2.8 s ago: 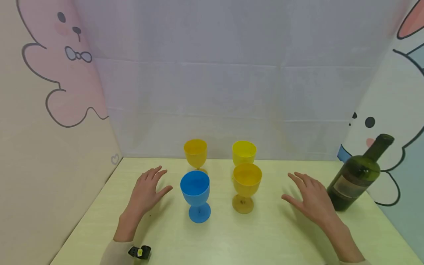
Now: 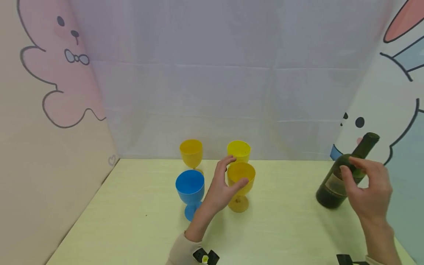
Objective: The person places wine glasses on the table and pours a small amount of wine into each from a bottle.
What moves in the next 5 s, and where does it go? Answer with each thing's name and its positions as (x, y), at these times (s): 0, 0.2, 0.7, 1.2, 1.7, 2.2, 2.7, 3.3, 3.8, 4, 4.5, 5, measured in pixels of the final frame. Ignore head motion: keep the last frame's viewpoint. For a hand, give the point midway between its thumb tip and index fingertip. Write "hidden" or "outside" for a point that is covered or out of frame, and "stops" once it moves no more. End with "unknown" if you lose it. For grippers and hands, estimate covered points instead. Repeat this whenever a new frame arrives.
dark green wine bottle: (343, 175) (343, 175) (343, 175) (343, 175) (343, 175) (343, 175) (342, 174) (343, 175) (333, 174) (327, 173) (309, 172) (303, 174)
left hand: (240, 168) (240, 170) (238, 172) (240, 174) stops
right hand: (347, 162) (352, 162) (355, 161) (357, 160) (357, 162) (355, 166) (348, 168) (347, 169) (334, 167) (328, 167) (307, 167) (298, 170)

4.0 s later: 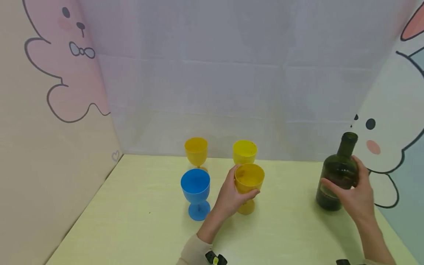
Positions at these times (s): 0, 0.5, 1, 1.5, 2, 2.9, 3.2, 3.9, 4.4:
dark green wine bottle: (338, 176) (321, 175) (314, 176) (313, 177) (318, 179) (323, 173) (324, 171) (324, 168) (324, 167)
right hand: (337, 169) (316, 169) (306, 172) (302, 173) stops

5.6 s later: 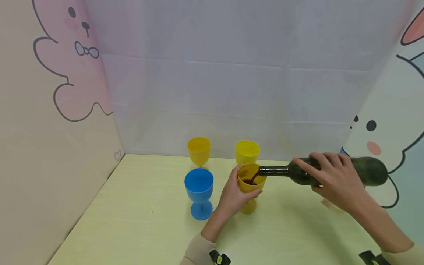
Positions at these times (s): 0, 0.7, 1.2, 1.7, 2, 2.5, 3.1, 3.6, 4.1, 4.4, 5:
dark green wine bottle: (325, 172) (321, 175) (313, 184) (308, 185) (307, 182) (316, 178) stops
right hand: (303, 173) (300, 177) (296, 182) (288, 180) (295, 177) (308, 171) (311, 170) stops

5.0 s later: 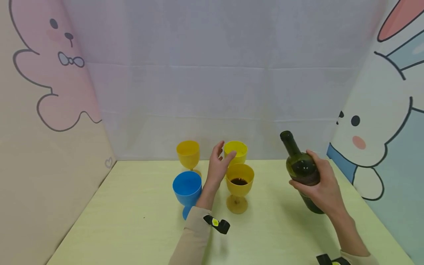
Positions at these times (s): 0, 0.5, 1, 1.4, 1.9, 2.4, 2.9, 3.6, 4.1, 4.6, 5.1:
dark green wine bottle: (305, 175) (304, 176) (303, 177) (303, 176) (306, 176) (306, 177) (306, 177) (301, 165) (299, 156) (297, 154) (296, 153)
left hand: (228, 146) (233, 142) (238, 140) (240, 139) (238, 143) (239, 147) (239, 151) stops
right hand: (298, 168) (296, 169) (294, 169) (294, 169) (298, 168) (297, 170) (298, 169) (291, 158) (286, 153) (282, 152) (279, 151)

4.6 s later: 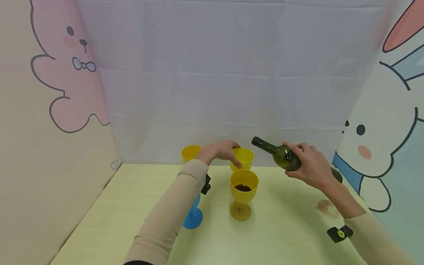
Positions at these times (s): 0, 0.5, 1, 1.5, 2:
dark green wine bottle: (299, 161) (298, 160) (298, 157) (299, 154) (298, 151)

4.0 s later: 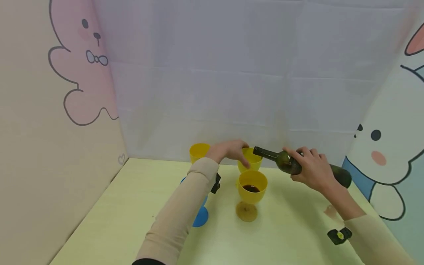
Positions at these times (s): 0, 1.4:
dark green wine bottle: (303, 166) (302, 177)
right hand: (286, 163) (292, 171)

